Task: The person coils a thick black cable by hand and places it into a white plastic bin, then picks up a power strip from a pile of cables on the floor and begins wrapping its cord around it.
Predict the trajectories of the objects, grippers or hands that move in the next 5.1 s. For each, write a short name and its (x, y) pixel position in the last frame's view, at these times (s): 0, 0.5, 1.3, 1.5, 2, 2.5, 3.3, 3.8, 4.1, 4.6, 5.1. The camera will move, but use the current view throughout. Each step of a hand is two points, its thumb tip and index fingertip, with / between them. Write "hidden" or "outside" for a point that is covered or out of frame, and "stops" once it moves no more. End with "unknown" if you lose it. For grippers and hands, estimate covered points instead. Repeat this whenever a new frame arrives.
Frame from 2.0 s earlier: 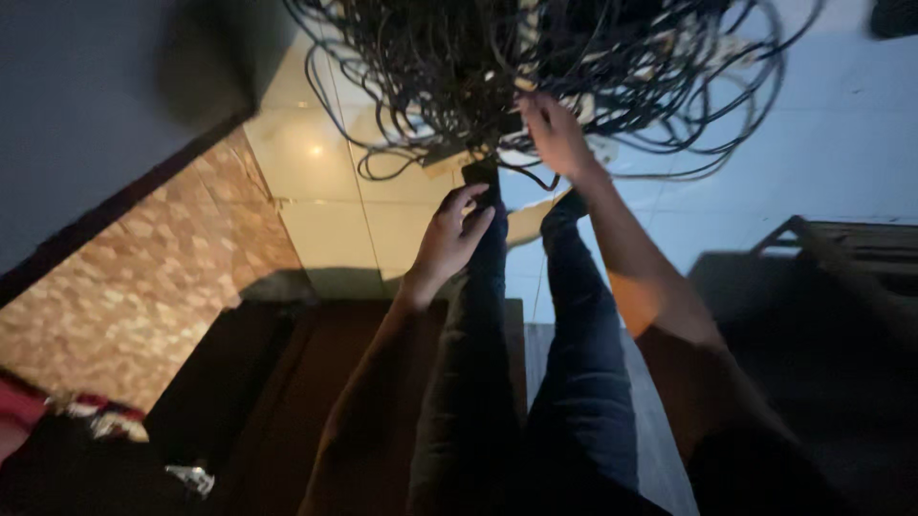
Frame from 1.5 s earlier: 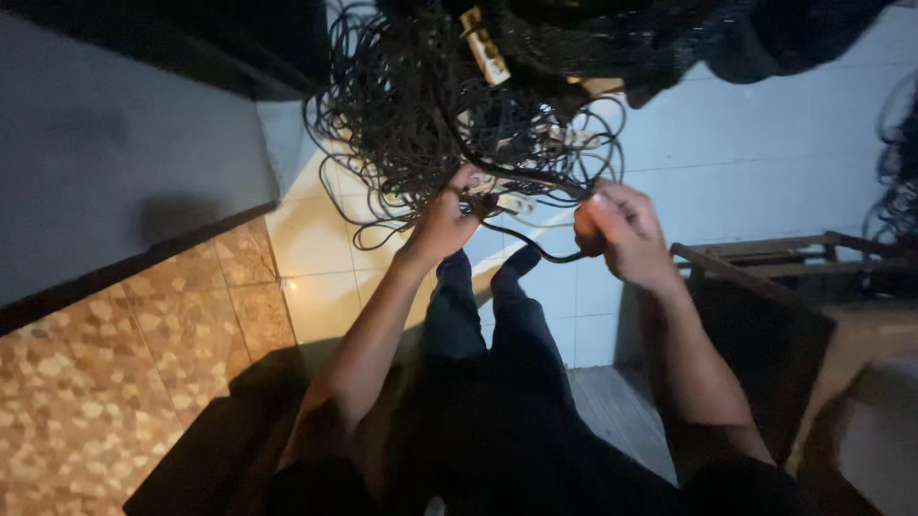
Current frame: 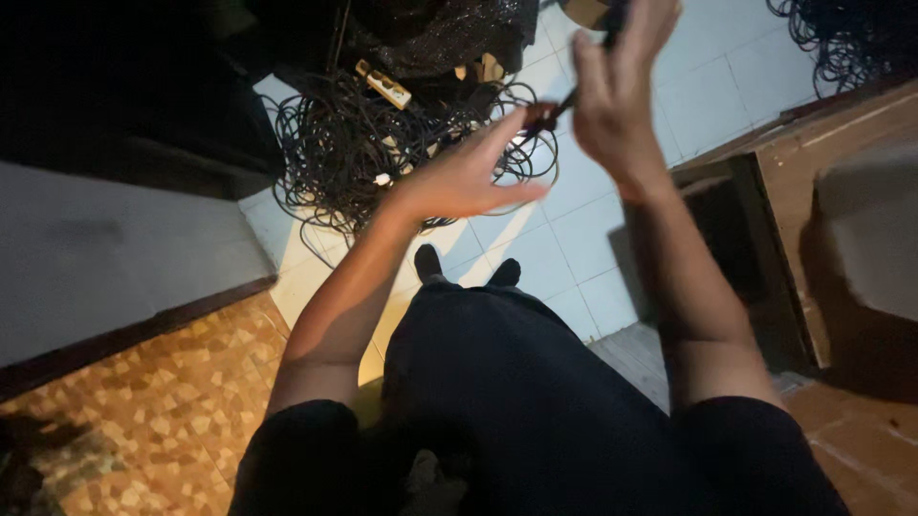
thick black cable: (556, 112) (440, 50) (500, 107) (464, 127) (608, 55) (476, 96) (354, 153) (361, 40) (479, 34) (341, 169) (412, 84)
left hand: (539, 186)/(536, 120) (339, 52)/(339, 77) (499, 132)/(494, 130) (408, 130)/(414, 124) (241, 82)/(216, 71) (402, 80)/(383, 97) (158, 70)/(161, 104) (125, 108)/(124, 116) (354, 106)/(364, 63) (92, 45)/(250, 10) (259, 111)/(210, 42)
right hand: (604, 42)/(610, 19) (503, 147)/(509, 131) (521, 118)/(538, 123) (523, 160)/(528, 162) (588, 74)/(594, 101) (544, 125)/(544, 118) (492, 164)/(483, 167) (549, 119)/(561, 136) (546, 56)/(561, 63) (517, 147)/(518, 142) (562, 112)/(570, 122)

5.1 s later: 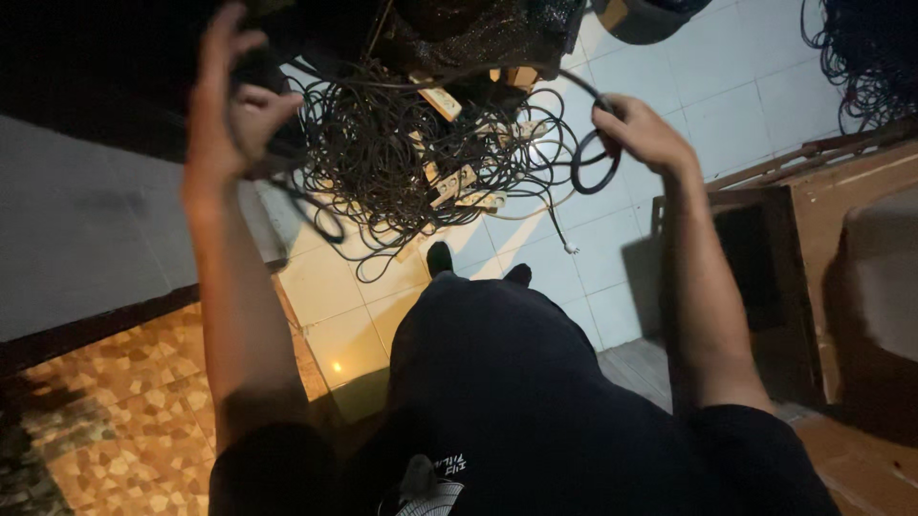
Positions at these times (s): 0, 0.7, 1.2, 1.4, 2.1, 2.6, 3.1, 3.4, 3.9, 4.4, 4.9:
thick black cable: (445, 82) (523, 130) (425, 46) (505, 10) (468, 117) outside outside (637, 151) (679, 109) (587, 139) (555, 128)
white power strip with handwriting: hidden hidden (491, 119) (503, 146) (538, 229) (510, 111) (645, 183) (503, 177) (480, 219) (449, 209) (437, 160)
left hand: (289, 99)/(246, 26) (518, 113)/(520, 139) (306, 67)/(321, 87) (280, 57)/(230, 20) (379, 90)/(356, 127) (161, 56)/(179, 97) (489, 124)/(464, 58) (568, 214)/(566, 174) (489, 184)/(504, 188) (427, 172)/(465, 163) (404, 110)/(432, 108)
right hand: (592, 120)/(599, 131) (533, 113)/(550, 106) (548, 134)/(550, 133) (559, 98)/(568, 104) (554, 199)/(553, 202) (580, 139)/(580, 143) (760, 19)/(721, 80) outside/(741, 71) outside (682, 88)/(642, 117) (590, 135)/(581, 154)

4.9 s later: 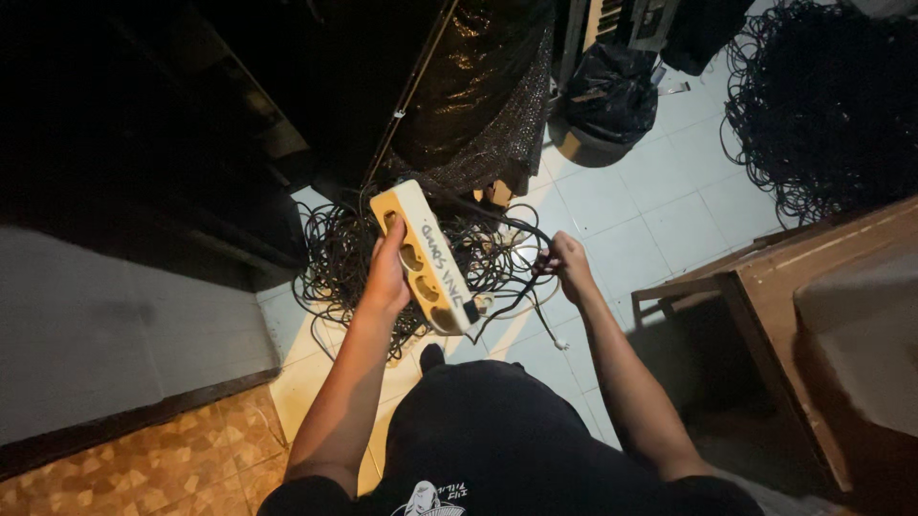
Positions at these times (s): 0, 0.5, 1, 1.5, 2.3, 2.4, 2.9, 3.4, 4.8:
thick black cable: (524, 229) (472, 296) (509, 291) (544, 248) (529, 238) (532, 230) (487, 240) (479, 231) (491, 241)
white power strip with handwriting: (425, 258) (423, 213) (510, 370) (469, 315) (492, 238) (507, 259) (464, 246) (423, 187) (485, 247)
left hand: (397, 219)/(420, 217) (444, 232)/(410, 188) (527, 361)/(538, 342) (487, 341)/(479, 280) (493, 259)/(490, 209) (500, 263)/(502, 234) (482, 250)/(477, 201) (447, 213)/(414, 168) (495, 262)/(490, 249)
right hand: (555, 234)/(550, 251) (495, 306)/(498, 302) (522, 244)/(524, 237) (552, 221)/(555, 223) (526, 237)/(531, 224) (529, 216)/(535, 203) (505, 241)/(505, 253) (505, 278)/(507, 270) (502, 235)/(498, 208)

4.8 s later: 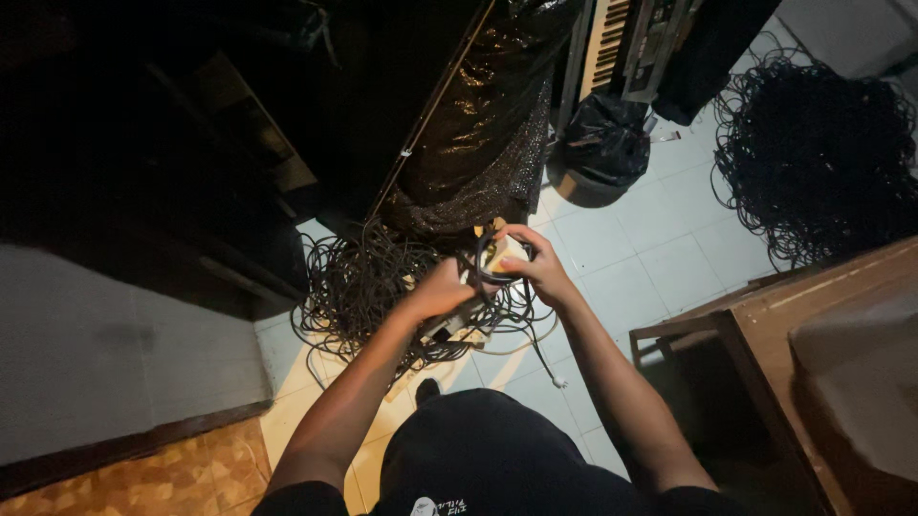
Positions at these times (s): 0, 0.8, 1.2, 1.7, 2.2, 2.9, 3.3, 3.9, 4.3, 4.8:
thick black cable: (491, 269) (502, 258) (421, 183) (464, 219) (523, 260) (434, 206) (474, 254) (503, 263) (431, 218) (510, 277)
white power strip with handwriting: (485, 275) (493, 255) (403, 156) (436, 183) (511, 288) (420, 169) (462, 226) (512, 260) (423, 181) (488, 276)
left hand: (494, 290)/(490, 277) (473, 299)/(454, 253) (412, 222)/(377, 174) (425, 233)/(396, 181) (472, 303)/(480, 262) (412, 225)/(390, 177) (439, 266)/(424, 221) (478, 309)/(474, 249) (411, 234)/(386, 195) (472, 305)/(467, 264)
right hand: (502, 264)/(498, 238) (559, 213)/(505, 211) (477, 290)/(484, 301) (516, 300)/(535, 295) (539, 224)/(542, 213) (486, 316)/(489, 308) (529, 302)/(533, 292) (501, 259)/(502, 260) (495, 325)/(502, 326) (536, 274)/(567, 284)

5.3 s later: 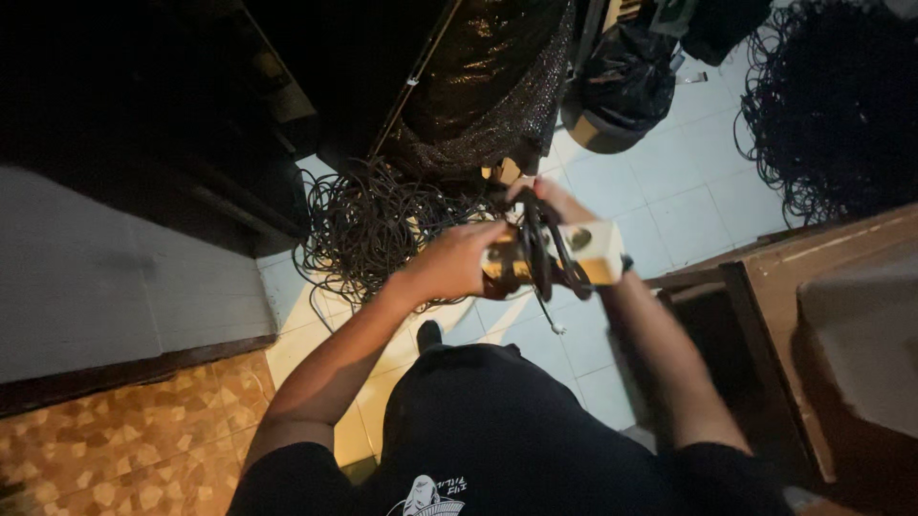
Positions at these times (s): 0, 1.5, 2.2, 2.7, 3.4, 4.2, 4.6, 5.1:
thick black cable: (539, 251) (538, 248) (416, 139) (452, 186) (514, 219) (418, 153) (468, 165) (353, 101)
white power strip with handwriting: (552, 257) (560, 256) (426, 107) (444, 173) (528, 219) (425, 131) (484, 154) (356, 88)
left hand: (513, 288)/(507, 241) (508, 299)/(519, 228) (414, 184)/(389, 120) (425, 218)/(399, 165) (493, 276)/(492, 216) (411, 216)/(397, 167) (448, 225)/(440, 171) (371, 155)/(343, 109)
right hand: (531, 187)/(518, 211) (560, 157)/(544, 187) (469, 259)/(469, 257) (519, 242)/(547, 244) (528, 186)/(522, 182) (530, 206)/(534, 223) (497, 219)/(481, 223) (492, 236)/(497, 242)

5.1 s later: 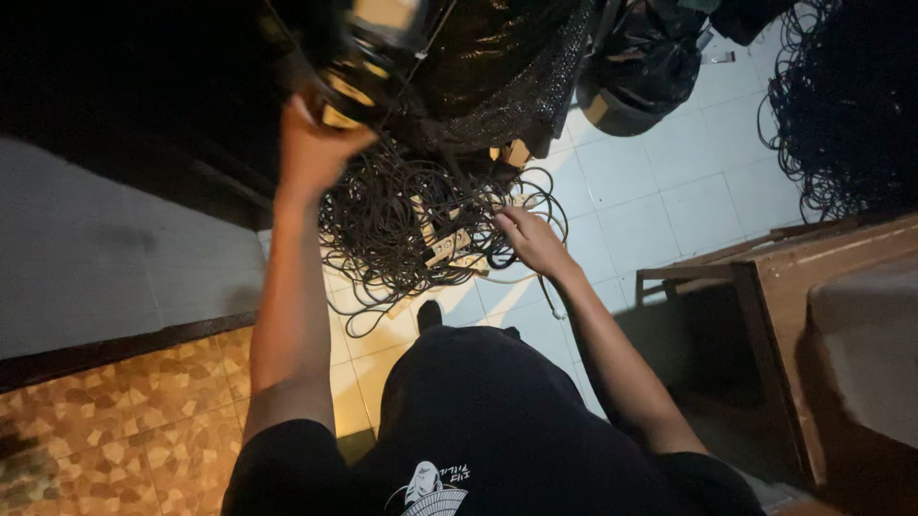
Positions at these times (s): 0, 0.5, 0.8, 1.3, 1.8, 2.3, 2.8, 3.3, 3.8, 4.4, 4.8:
thick black cable: (359, 72) (370, 115) (493, 209) (542, 258) (547, 268) (463, 136) (534, 225) (561, 281) (531, 236) (325, 62) (475, 175)
white power strip with handwriting: (361, 57) (363, 94) (483, 203) (527, 276) (538, 282) (491, 128) (555, 229) (572, 287) (542, 239) (321, 50) (473, 166)
left hand: (375, 131)/(347, 80) (367, 149)/(335, 118) (453, 232)/(453, 196) (474, 285)/(498, 240) (493, 301)/(514, 249) (454, 213)/(447, 153) (497, 276)/(513, 229) (510, 310)/(544, 265) (490, 284)/(507, 233) (372, 129)/(346, 93) (441, 211)/(425, 174)
right hand: (498, 220)/(503, 226) (542, 274)/(579, 256) (570, 225)/(610, 198) (624, 49)/(632, 56) (602, 71)/(620, 77) (511, 232)/(511, 231) (477, 191)/(445, 181) (441, 220)/(422, 223) (534, 159)/(530, 160) (550, 228)/(556, 247) (606, 202)/(621, 191)

